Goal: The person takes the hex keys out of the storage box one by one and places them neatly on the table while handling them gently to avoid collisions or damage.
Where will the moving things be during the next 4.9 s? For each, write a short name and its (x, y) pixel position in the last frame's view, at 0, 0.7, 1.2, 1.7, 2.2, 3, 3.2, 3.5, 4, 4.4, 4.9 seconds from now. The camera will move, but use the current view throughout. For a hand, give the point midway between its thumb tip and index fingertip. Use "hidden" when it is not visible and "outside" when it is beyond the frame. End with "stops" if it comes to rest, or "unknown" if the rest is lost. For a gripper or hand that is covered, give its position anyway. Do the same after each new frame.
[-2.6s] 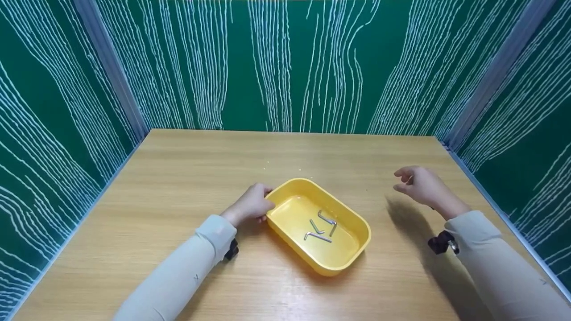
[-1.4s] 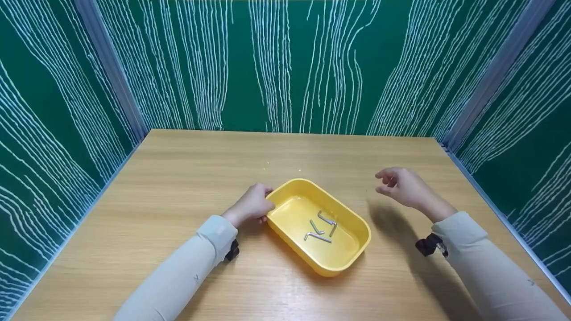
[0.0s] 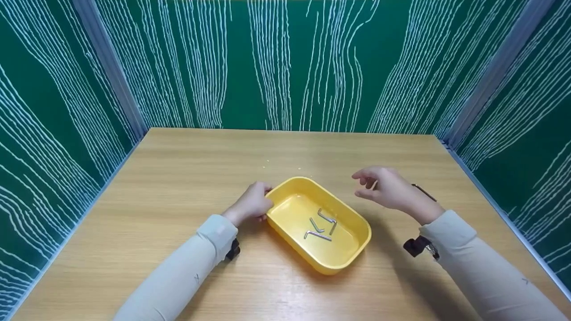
long silver hex key: (318, 235) (318, 235) (318, 235) (318, 235) (318, 235) (313, 235) (313, 235) (313, 235) (313, 226) (315, 223) (318, 216)
right hand: (365, 185) (350, 198) (337, 214) (330, 224) (326, 232) (325, 235) (326, 236) (329, 235) (328, 227) (329, 222) (331, 216)

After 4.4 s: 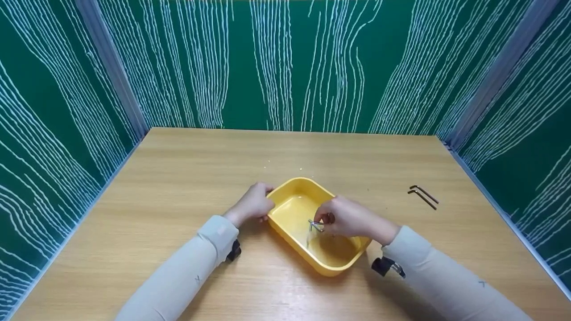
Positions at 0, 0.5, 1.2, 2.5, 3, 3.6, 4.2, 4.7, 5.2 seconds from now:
long silver hex key: (317, 224) (320, 217) (329, 207) (350, 194) (358, 190) (365, 188) (372, 187) (380, 188) (391, 187)
right hand: (331, 224) (333, 217) (342, 207) (362, 196) (370, 192) (377, 190) (385, 190) (394, 190) (406, 188)

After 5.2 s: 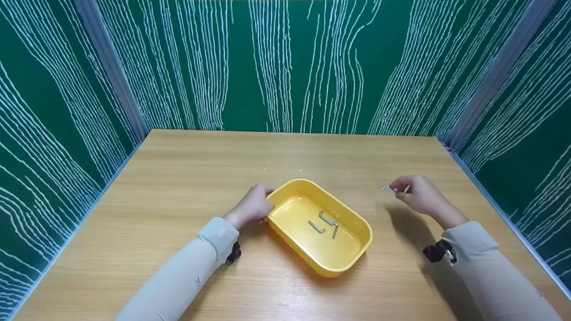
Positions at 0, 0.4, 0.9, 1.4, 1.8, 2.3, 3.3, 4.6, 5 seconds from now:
long silver hex key: (390, 188) (399, 187) (408, 192) (414, 196) (417, 202) stops
right hand: (405, 189) (414, 188) (424, 193) (429, 198) (432, 204) (431, 204) (424, 197) (400, 189) (389, 189)

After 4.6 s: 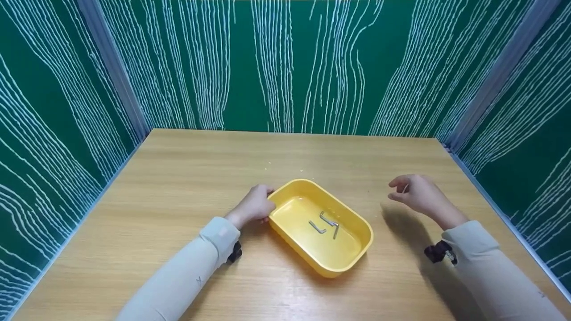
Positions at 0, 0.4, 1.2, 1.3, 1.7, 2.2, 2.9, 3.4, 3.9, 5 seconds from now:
right hand: (400, 190) (390, 190) (374, 191) (373, 191) (366, 193) (357, 197) (344, 202) (336, 209) (330, 215) (326, 229)

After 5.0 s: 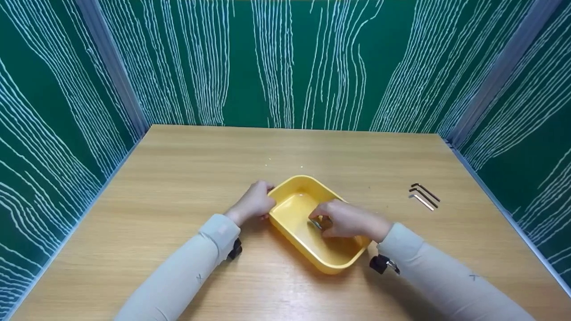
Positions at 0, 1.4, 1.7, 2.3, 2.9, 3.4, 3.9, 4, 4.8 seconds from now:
short silver hex key: (317, 224) (319, 229) (319, 225) (319, 222) (319, 214) (327, 210) (338, 207) (337, 207) (346, 194)
right hand: (326, 226) (329, 228) (329, 224) (333, 219) (334, 214) (337, 212) (348, 209) (347, 208) (359, 198)

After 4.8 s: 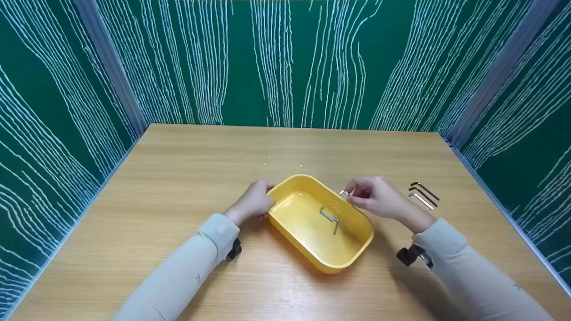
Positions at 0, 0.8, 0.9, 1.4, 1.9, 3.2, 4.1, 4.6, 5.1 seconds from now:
short silver hex key: (346, 193) (360, 188) (362, 187) (372, 185) (380, 183) (403, 193) (411, 204) stops
right hand: (358, 197) (372, 191) (375, 190) (383, 188) (392, 185) (415, 195) (425, 204) stops

